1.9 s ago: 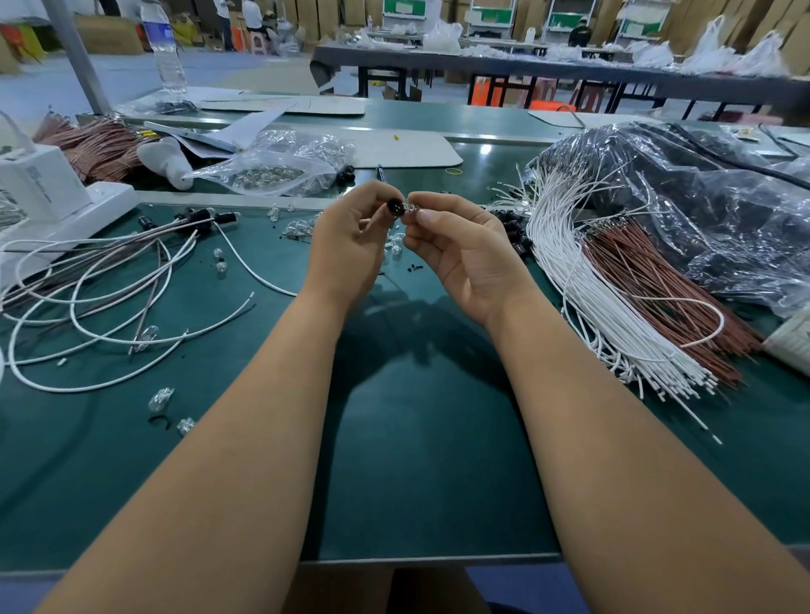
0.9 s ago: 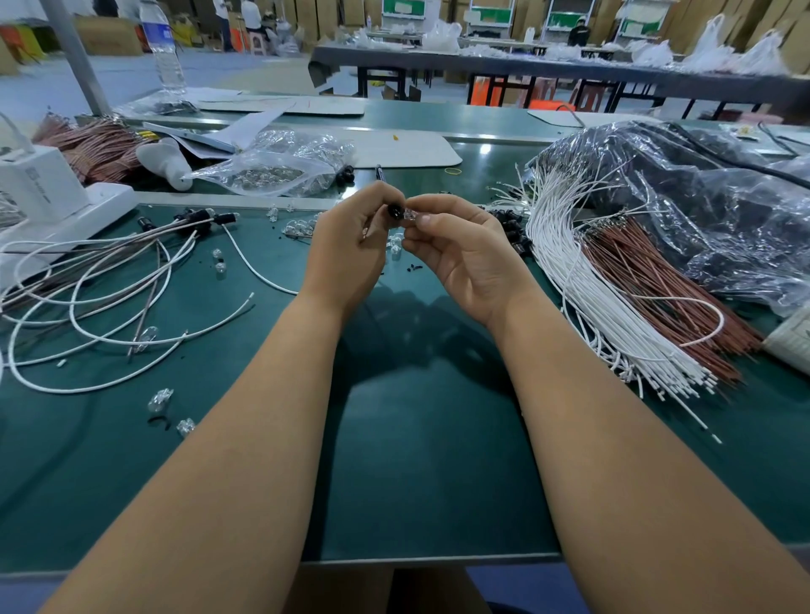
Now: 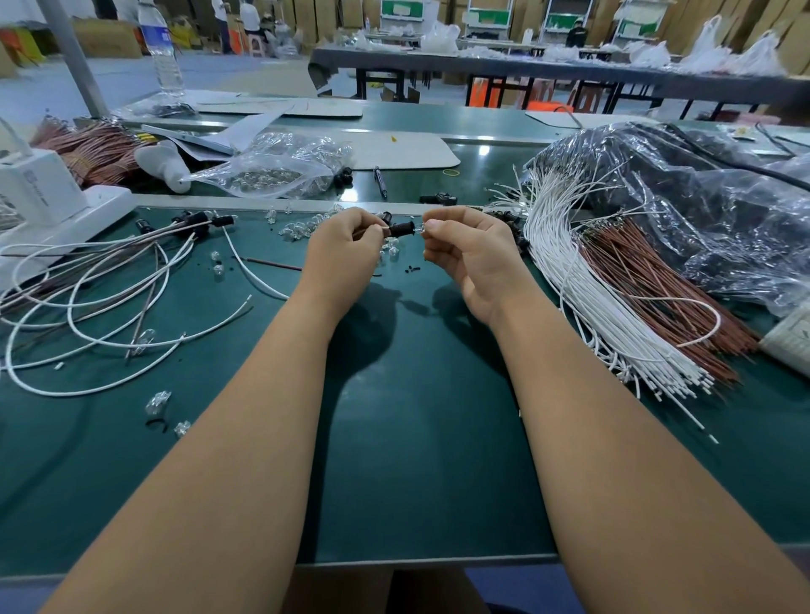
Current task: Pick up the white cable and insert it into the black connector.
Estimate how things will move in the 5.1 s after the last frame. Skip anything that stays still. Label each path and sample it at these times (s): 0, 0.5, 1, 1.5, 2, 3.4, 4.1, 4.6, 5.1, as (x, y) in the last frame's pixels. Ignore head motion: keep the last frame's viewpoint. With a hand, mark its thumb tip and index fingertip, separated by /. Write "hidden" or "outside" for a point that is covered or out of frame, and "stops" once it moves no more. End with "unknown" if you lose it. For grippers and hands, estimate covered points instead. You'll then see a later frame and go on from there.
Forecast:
black connector: (401, 229) (412, 232) (417, 237) (416, 245) (415, 241) (403, 235) (405, 236) (395, 228) (408, 234)
white cable: (257, 279) (259, 275) (262, 273) (262, 272) (261, 272) (272, 269) stops
brown wire: (275, 265) (276, 262) (280, 263) (289, 257) (285, 257) (293, 248) hidden hidden hidden
left hand: (373, 226)/(386, 232) (399, 228)/(401, 242) (400, 238)/(403, 253) (402, 242)/(402, 260) (401, 236)/(401, 255) (389, 228)/(392, 250) (392, 227)/(392, 250) (381, 217)/(387, 239) (393, 235)/(404, 251)
right hand: (424, 230)/(424, 221) (425, 223)/(427, 210) (434, 219)/(436, 224) (431, 235)/(427, 240) (430, 234)/(430, 240) (420, 230)/(423, 240) (419, 226)/(424, 240) (409, 227)/(414, 238) (425, 227)/(413, 221)

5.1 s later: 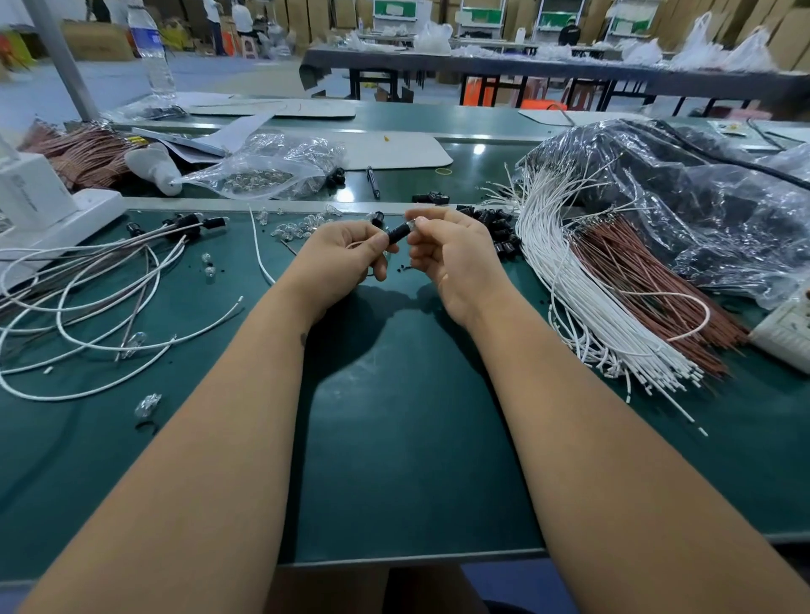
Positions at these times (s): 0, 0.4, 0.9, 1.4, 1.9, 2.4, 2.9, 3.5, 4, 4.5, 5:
brown wire: hidden (288, 248) (272, 258) (274, 258) (277, 255) (275, 261) (272, 268) (253, 283) stops
left hand: (384, 235)/(396, 251) (383, 235)/(396, 251) (380, 233)/(391, 245) (383, 236)/(393, 252) (376, 237)/(384, 255) (397, 239)/(408, 251) (398, 245)/(411, 257) (392, 238)/(410, 236) (393, 238)/(398, 235) (392, 236)/(401, 229) (388, 238)/(394, 238)
right hand: (417, 226)/(404, 220) (430, 222)/(426, 217) (424, 216)/(420, 215) (415, 224)/(415, 228) (411, 228)/(411, 234) (415, 227)/(415, 237) (414, 234)/(420, 241) (443, 202)/(440, 217) (405, 224)/(401, 223) (405, 223)/(399, 220) (398, 229)/(397, 226)

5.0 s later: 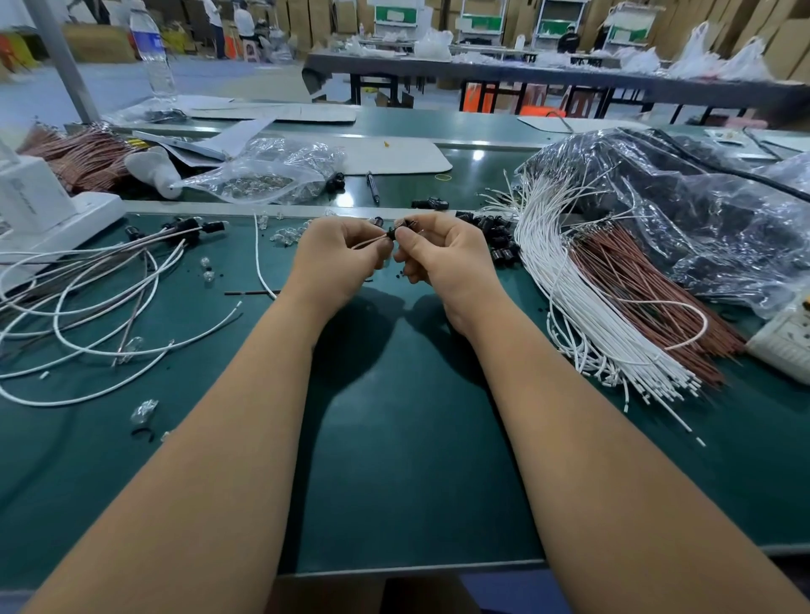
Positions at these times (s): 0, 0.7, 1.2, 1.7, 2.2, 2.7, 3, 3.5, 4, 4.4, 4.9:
brown wire: (251, 292) (249, 290) (255, 295) (253, 298) (251, 299) (247, 302) (246, 300) (244, 298) (248, 298) (253, 280) (268, 264)
left hand: (387, 244)/(394, 243) (391, 250)/(391, 247) (382, 243)/(389, 252) (382, 241)/(388, 253) (383, 240)/(387, 260) (382, 235)/(391, 253) (385, 241)/(390, 248) (387, 252)/(400, 248) (385, 254)/(403, 240) (374, 239)/(390, 228) (386, 220)/(394, 218)
right hand: (397, 235)/(397, 232) (413, 234)/(412, 235) (429, 221)/(428, 227) (427, 223)/(423, 226) (419, 229)/(415, 237) (407, 239)/(402, 240) (403, 238)/(402, 241) (410, 245)/(399, 236) (416, 246)/(408, 239) (404, 239)/(401, 217) (426, 207)/(427, 232)

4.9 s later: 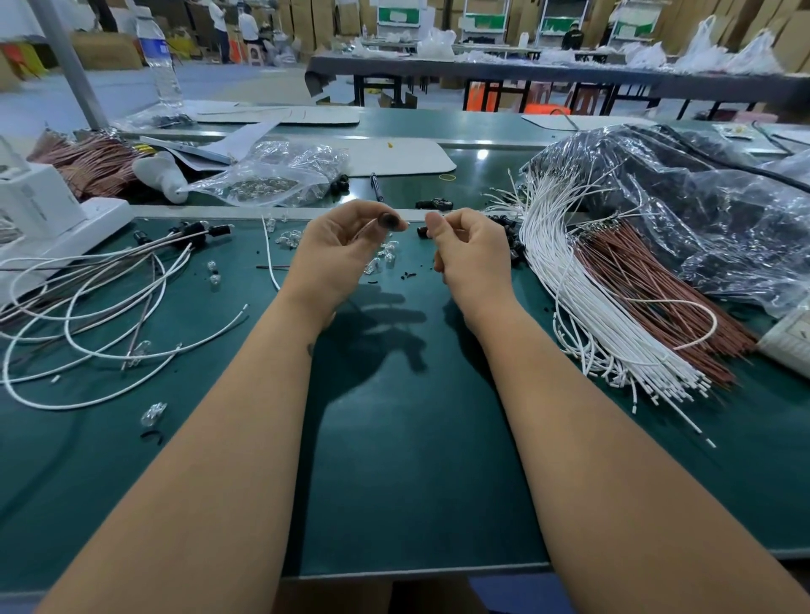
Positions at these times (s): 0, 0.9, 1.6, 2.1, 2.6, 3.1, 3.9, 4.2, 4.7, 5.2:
black connector: (389, 220) (378, 206) (413, 234) (405, 240) (409, 242) (407, 244) (418, 234) stops
white cable: (275, 280) (274, 274) (276, 283) (279, 282) (280, 286) (282, 285) (288, 281) (285, 281) (292, 284) (292, 281)
brown wire: (273, 267) (271, 266) (263, 281) (250, 302) (256, 305) (253, 302) (263, 303) (261, 302) (273, 301) (268, 300)
left hand: (389, 221)/(398, 220) (375, 215)/(383, 209) (394, 244)/(398, 254) (402, 249)/(402, 261) (404, 248)/(397, 262) (396, 242)/(403, 251) (405, 236)/(404, 254) (402, 239)/(407, 243) (410, 235)/(413, 247) (405, 233)/(403, 259)
right hand: (430, 208)/(431, 233) (427, 240)/(412, 232) (400, 235)/(406, 250) (404, 233)/(404, 249) (409, 231)/(410, 248) (409, 237)/(411, 249) (420, 222)/(418, 237) (417, 227)/(416, 239) (413, 229)/(410, 246) (414, 223)/(414, 240)

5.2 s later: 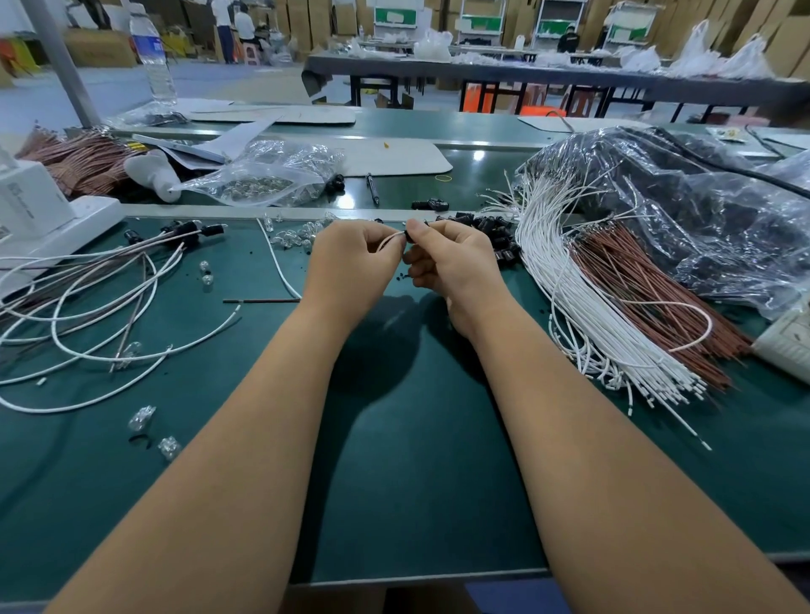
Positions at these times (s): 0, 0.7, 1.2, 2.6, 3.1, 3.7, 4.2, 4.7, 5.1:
black connector: (409, 234) (402, 227) (404, 230) (383, 236) (399, 240) (404, 240) (401, 242) (401, 237) (409, 227)
white cable: (286, 282) (277, 283) (276, 283) (269, 281) (276, 281) (277, 282) stops
brown wire: (262, 301) (252, 295) (250, 295) (233, 295) (243, 294) (247, 289) (253, 287) (254, 295) (257, 299)
left hand: (400, 234)/(399, 260) (384, 225)/(389, 238) (384, 230)/(388, 243) (368, 236)/(370, 238) (383, 244)/(385, 243) (390, 243)/(390, 243) (392, 247)/(386, 253) (396, 245)/(387, 256) (403, 247)/(403, 256)
right hand: (410, 224)/(409, 241) (422, 229)/(412, 234) (426, 228)/(423, 229) (419, 233)/(416, 241) (424, 233)/(419, 238) (422, 234)/(416, 240) (414, 231)/(411, 237) (404, 236)/(404, 236) (405, 237)/(413, 234)

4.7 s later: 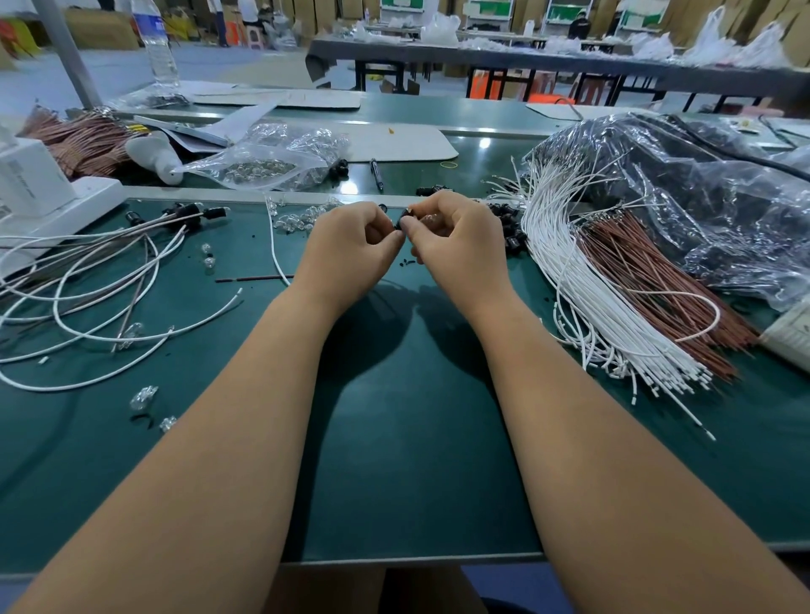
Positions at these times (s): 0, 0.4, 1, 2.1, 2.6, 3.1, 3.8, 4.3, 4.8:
black connector: (404, 222) (412, 211) (420, 213) (409, 234) (412, 234) (411, 239) (415, 233) (411, 234) (397, 207)
brown wire: (254, 279) (258, 282) (270, 280) (267, 260) (268, 259) (267, 260) (269, 260) (267, 260) (254, 265)
left hand: (399, 230)/(390, 241) (406, 232)/(406, 241) (405, 235)/(415, 226) (395, 233)/(396, 246) (398, 234)/(398, 247) (400, 237)/(398, 249) (403, 238)/(404, 246) (398, 232)/(402, 244) (383, 218)/(392, 210)
right hand: (407, 221)/(407, 221) (408, 222)/(416, 219) (423, 209)/(426, 205) (435, 214)/(434, 223) (427, 220)/(427, 230) (425, 225)/(427, 235) (430, 220)/(430, 230) (424, 221)/(428, 231) (437, 210)/(433, 218)

